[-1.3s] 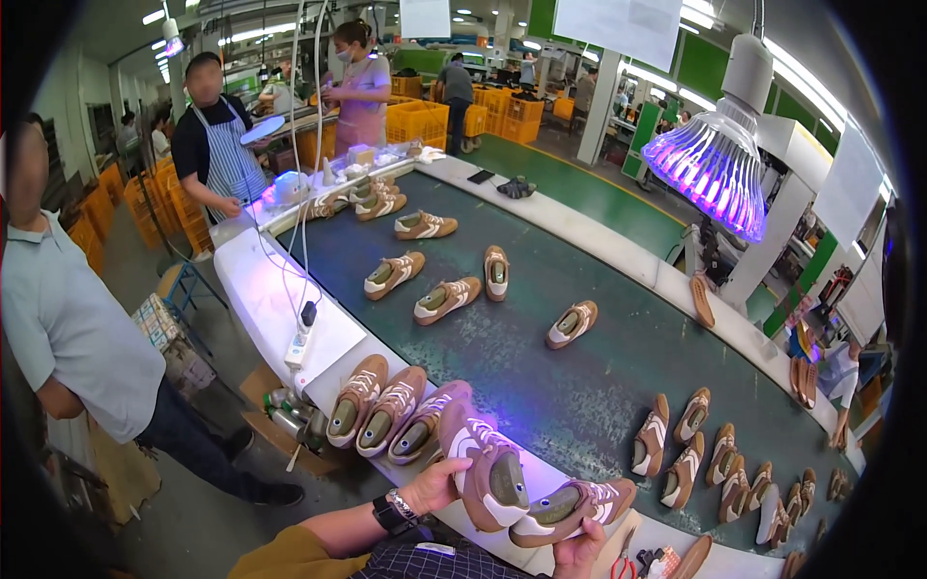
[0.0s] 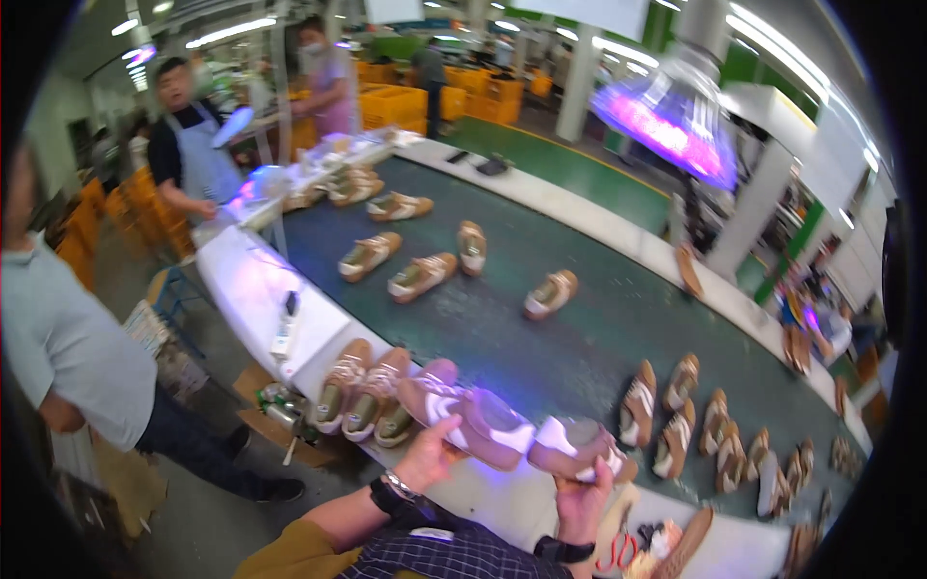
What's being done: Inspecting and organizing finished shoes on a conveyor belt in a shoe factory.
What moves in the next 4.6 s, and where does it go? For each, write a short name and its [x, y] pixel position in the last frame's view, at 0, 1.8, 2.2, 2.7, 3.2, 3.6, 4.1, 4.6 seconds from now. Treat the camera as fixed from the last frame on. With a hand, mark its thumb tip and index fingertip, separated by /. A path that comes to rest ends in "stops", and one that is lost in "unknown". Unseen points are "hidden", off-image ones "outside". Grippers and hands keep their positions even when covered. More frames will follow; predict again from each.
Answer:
brown sneaker with white stripes: [466, 421] [455, 424] [438, 409] [438, 409] [451, 416] [448, 420] [437, 425] [463, 442]
brown sneaker with white stripes: [579, 452] [566, 451] [554, 426] [573, 452] [576, 460] [578, 462] [580, 465] [574, 476]
left hand: [456, 418]/[463, 408] [446, 424]/[450, 416] [415, 410]/[425, 398] [433, 411]/[440, 394] [444, 413]/[455, 404] [442, 420]/[451, 410] [436, 431]/[440, 414] [457, 441]/[467, 427]
right hand: [602, 460]/[596, 439] [583, 452]/[578, 436] [570, 436]/[567, 414] [583, 462]/[579, 441] [592, 468]/[585, 450] [592, 471]/[586, 451] [585, 473]/[582, 455] [591, 478]/[577, 456]

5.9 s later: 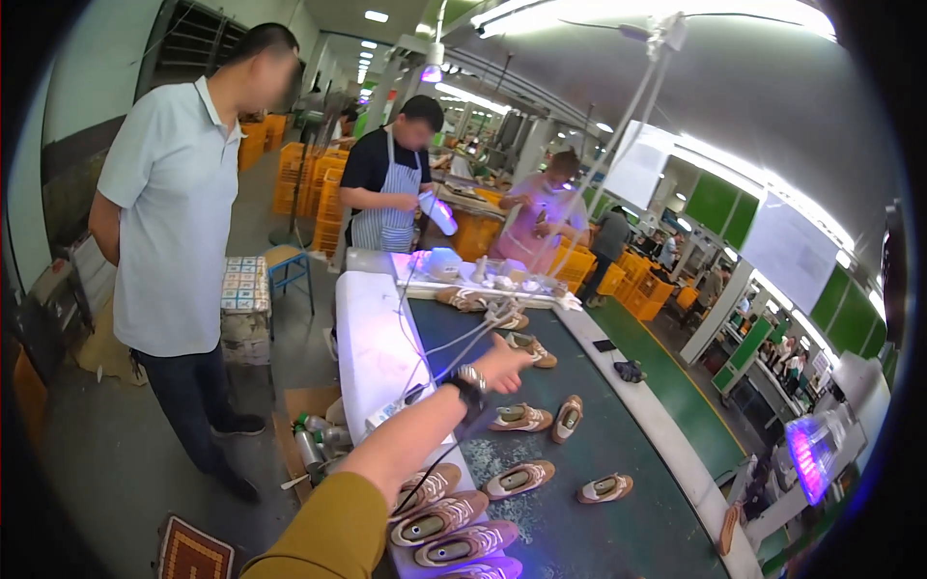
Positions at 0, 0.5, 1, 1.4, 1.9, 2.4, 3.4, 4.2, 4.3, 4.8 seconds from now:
brown sneaker with white stripes: hidden hidden hidden outside outside outside [615, 509] stops
left hand: [528, 369]/[505, 360] [448, 565]/[457, 548] [443, 561]/[451, 544] [445, 561]/[450, 544] [463, 555]/[466, 535] [459, 554]/[466, 535] [464, 556]/[469, 536] [463, 559]/[471, 538] [461, 561]/[470, 541] [451, 555]/[463, 535]
right hand: outside [499, 573]/[494, 565] outside outside outside outside outside outside outside outside

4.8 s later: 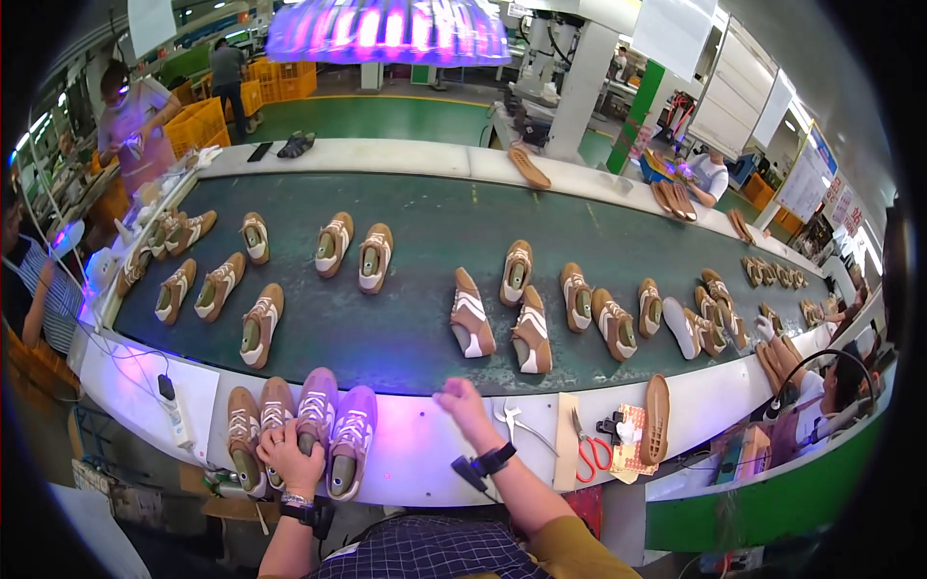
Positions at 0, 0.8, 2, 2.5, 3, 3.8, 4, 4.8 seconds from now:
brown sneaker with white stripes: [471, 313] [463, 310] [422, 412] [404, 423] [403, 438] stops
brown sneaker with white stripes: [530, 330] [530, 330] [522, 333] [518, 349] [466, 420] [456, 416] stops
brown sneaker with white stripes: [516, 272] [516, 272] [516, 272] [516, 272] [516, 272] [503, 271] [498, 271] [508, 299]
left hand: [315, 445]/[296, 424] [306, 448]/[285, 427] [418, 446]/[396, 414] [413, 455]/[383, 439] [464, 456]/[447, 424] [471, 462]/[439, 422] [467, 465]/[434, 428] [476, 453]/[446, 416]
right hand: [435, 396]/[445, 381] [454, 346]/[476, 330] [519, 349]/[541, 330] [533, 357]/[522, 358] [491, 397]/[491, 379] [488, 278]/[509, 278] [485, 285]/[503, 282] [511, 297]/[504, 298]

